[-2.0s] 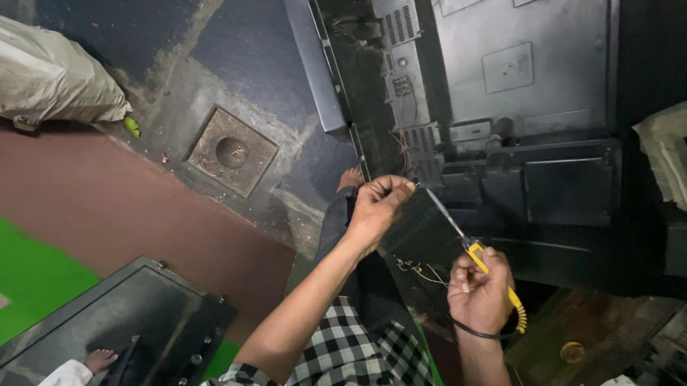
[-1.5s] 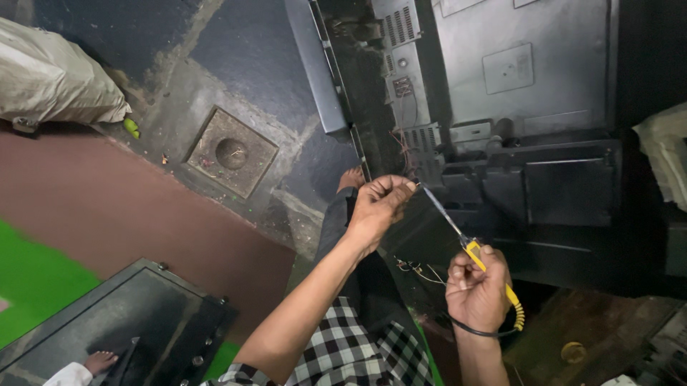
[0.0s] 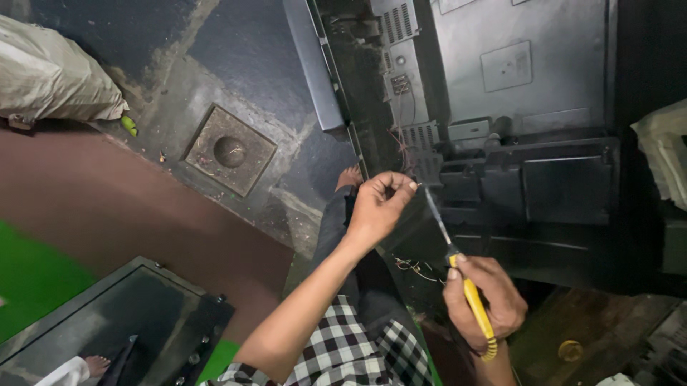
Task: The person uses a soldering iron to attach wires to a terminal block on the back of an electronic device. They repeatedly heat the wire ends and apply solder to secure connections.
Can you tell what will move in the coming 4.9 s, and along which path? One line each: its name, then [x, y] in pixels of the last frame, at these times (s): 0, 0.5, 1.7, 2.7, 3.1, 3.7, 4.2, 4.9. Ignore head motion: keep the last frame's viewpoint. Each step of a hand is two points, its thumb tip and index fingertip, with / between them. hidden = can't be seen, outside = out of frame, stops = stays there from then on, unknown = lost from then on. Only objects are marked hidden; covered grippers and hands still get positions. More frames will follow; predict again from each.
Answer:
yellow soldering iron: [456, 261] [454, 260] [455, 259] [454, 260] [456, 259] [453, 258] [467, 261] [509, 218]
thin red-orange wire: [405, 164] [405, 165] [406, 165] [405, 165] [407, 163] [408, 163] [407, 163] [410, 147]
left hand: [413, 186]/[413, 190] [416, 188]/[415, 193] [417, 189]/[415, 194] [417, 189]/[416, 193] [418, 188]/[416, 192] [418, 188]/[416, 192] [417, 188]/[417, 193] [412, 136]/[412, 136]
right hand: [457, 269]/[464, 258] [452, 266]/[459, 252] [452, 266]/[459, 254] [450, 267]/[459, 255] [453, 265]/[461, 254] [450, 264]/[457, 253] [465, 267]/[472, 257] [524, 227]/[519, 221]

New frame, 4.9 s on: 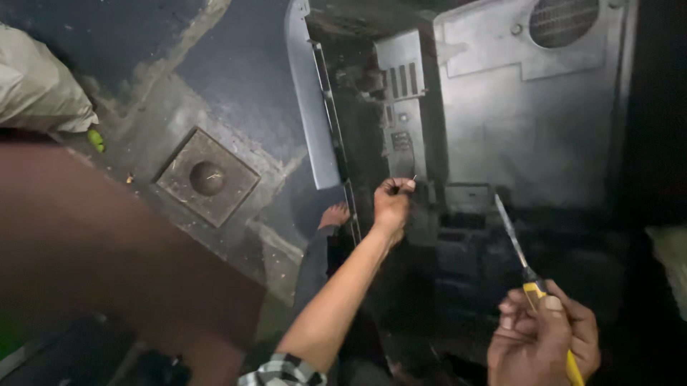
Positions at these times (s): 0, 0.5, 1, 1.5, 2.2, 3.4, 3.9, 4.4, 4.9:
yellow soldering iron: [534, 287] [464, 222] [457, 215] [441, 195] [429, 186] [427, 189] stops
thin red-orange wire: [411, 193] [410, 188] [409, 196] [409, 199] [409, 199] [407, 202] stops
left hand: [413, 182]/[413, 182] [407, 162]/[407, 164] [404, 163]/[405, 167] [406, 165]/[408, 168] [408, 166]/[410, 170] [406, 168]/[408, 171] stops
right hand: [550, 299]/[544, 292] [475, 224]/[474, 220] [467, 219]/[470, 210] [442, 201]/[445, 189] [430, 192]/[431, 181] [427, 195]/[427, 184] stops

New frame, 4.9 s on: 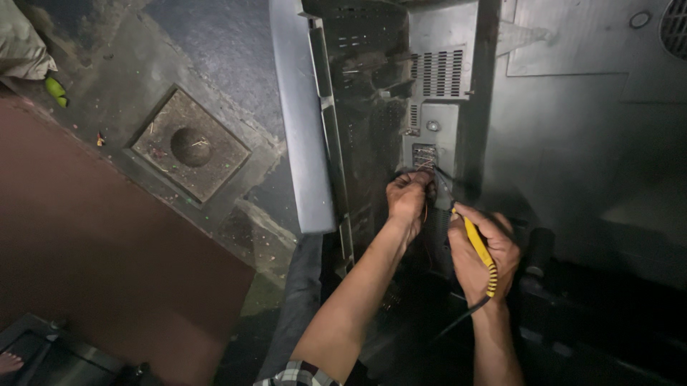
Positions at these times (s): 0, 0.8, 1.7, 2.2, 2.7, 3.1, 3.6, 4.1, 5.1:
yellow soldering iron: [456, 211] [468, 221] [474, 235] [474, 240] [475, 254] [481, 261] [527, 286] [521, 373] [500, 375]
thin red-orange wire: [426, 214] [425, 216] [423, 216] [422, 216] [421, 217] [421, 215] [411, 176] [402, 151] [402, 151]
left hand: [428, 174]/[431, 176] [427, 174]/[430, 177] [424, 174]/[427, 178] [423, 175]/[426, 179] [422, 176]/[424, 178] [423, 174]/[424, 176] [380, 204]/[388, 190] [326, 248]/[318, 224] [415, 198]/[400, 200]
right hand: [457, 220]/[461, 204] [470, 229]/[475, 213] [476, 245]/[481, 231] [475, 250]/[481, 237] [477, 260]/[484, 247] [484, 266]/[491, 254] [528, 290]/[532, 278] outside/[526, 372] [497, 369]/[486, 360]

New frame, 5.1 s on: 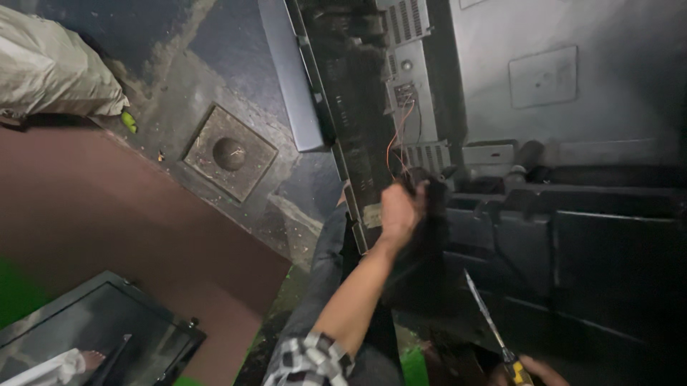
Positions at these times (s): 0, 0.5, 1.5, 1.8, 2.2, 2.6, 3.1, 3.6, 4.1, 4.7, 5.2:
yellow soldering iron: [515, 367] [510, 357] [477, 240] [468, 215] [466, 198] [454, 194] [446, 189] [445, 188] [440, 188] [465, 242] outside
thin dark red wire: [406, 180] [390, 167] [400, 147] [401, 145] [403, 142] [400, 142] [403, 143] [402, 144] [402, 143] [393, 165] [426, 282]
left hand: [421, 185]/[408, 188] [382, 164]/[385, 149] [403, 147]/[403, 148] [405, 146]/[404, 147] [404, 147]/[401, 148] [402, 150]/[401, 149] [404, 153]/[402, 151] [403, 154]/[401, 152] [402, 154]/[402, 152] [396, 170]/[394, 170] [428, 275]/[429, 270]
right hand: [512, 360]/[501, 352] [515, 367]/[511, 346] [492, 241]/[490, 231] [480, 220]/[482, 212] [478, 203]/[481, 194] [464, 198]/[467, 191] [450, 194]/[455, 184] [448, 193]/[453, 183] [440, 195]/[448, 182] [480, 244]/[480, 242] outside

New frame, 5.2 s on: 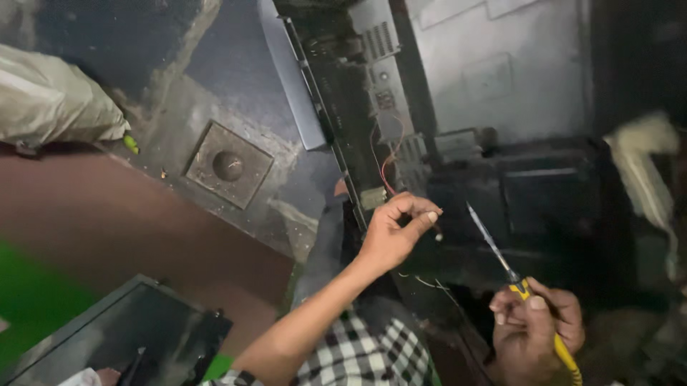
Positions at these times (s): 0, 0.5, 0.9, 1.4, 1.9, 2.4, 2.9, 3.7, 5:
yellow soldering iron: [521, 288] [538, 354] [520, 359] [517, 359] [518, 359] [519, 360] [516, 357] [514, 355] [502, 267]
thin dark red wire: [433, 214] [456, 245] [463, 247] [465, 250] [466, 249] [466, 248] [464, 246] [462, 246] [465, 264]
left hand: [433, 216]/[434, 213] [454, 252]/[462, 241] [463, 250]/[462, 246] [463, 253]/[462, 249] [464, 251]/[463, 249] [463, 251]/[464, 249] [462, 249]/[463, 247] [459, 248]/[461, 247] [456, 259]/[456, 260]
right hand: [535, 301]/[528, 288] [545, 366]/[548, 356] [523, 364]/[538, 357] [516, 366]/[531, 361] [518, 366]/[530, 359] [519, 366]/[533, 360] [518, 364]/[529, 359] [517, 362]/[526, 357] [471, 273]/[484, 263]

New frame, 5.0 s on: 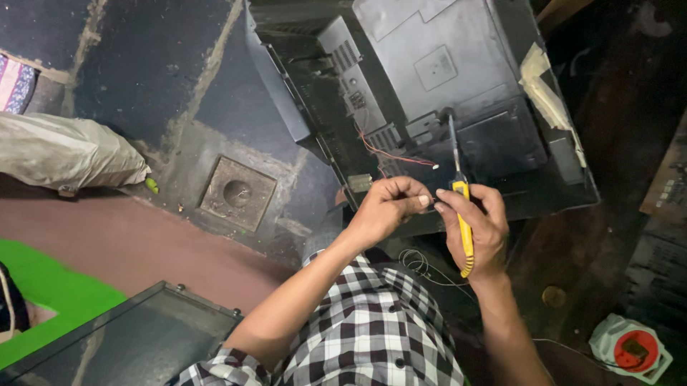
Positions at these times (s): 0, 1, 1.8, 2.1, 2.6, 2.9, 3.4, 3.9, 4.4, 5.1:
yellow soldering iron: [460, 191] [474, 197] [517, 267] [591, 370] [585, 316] [574, 302] [492, 212] [480, 211] [568, 284] [571, 323]
thin dark red wire: [433, 200] [438, 208] [433, 202] [445, 200] [451, 219] [458, 213] [450, 197] [444, 194] [442, 194] [436, 195]
small round flux tin: [554, 297] [554, 297] [554, 297] [554, 297] [565, 298] [534, 276] [455, 203] [451, 202] [528, 254] [547, 297]
left hand: [426, 201]/[427, 203] [431, 209]/[430, 207] [429, 204]/[427, 200] [440, 201]/[441, 197] [448, 219]/[447, 217] [453, 216]/[448, 206] [447, 198]/[442, 195] [437, 194]/[434, 191] [437, 195]/[433, 192] [431, 199]/[429, 197]
right hand: [438, 206]/[443, 191] [457, 211]/[458, 202] [517, 286]/[529, 259] [606, 383]/[603, 377] [558, 297]/[579, 299] [523, 281]/[559, 292] [447, 217]/[476, 206] [440, 217]/[464, 209] [518, 256]/[553, 269] [558, 315]/[562, 310]

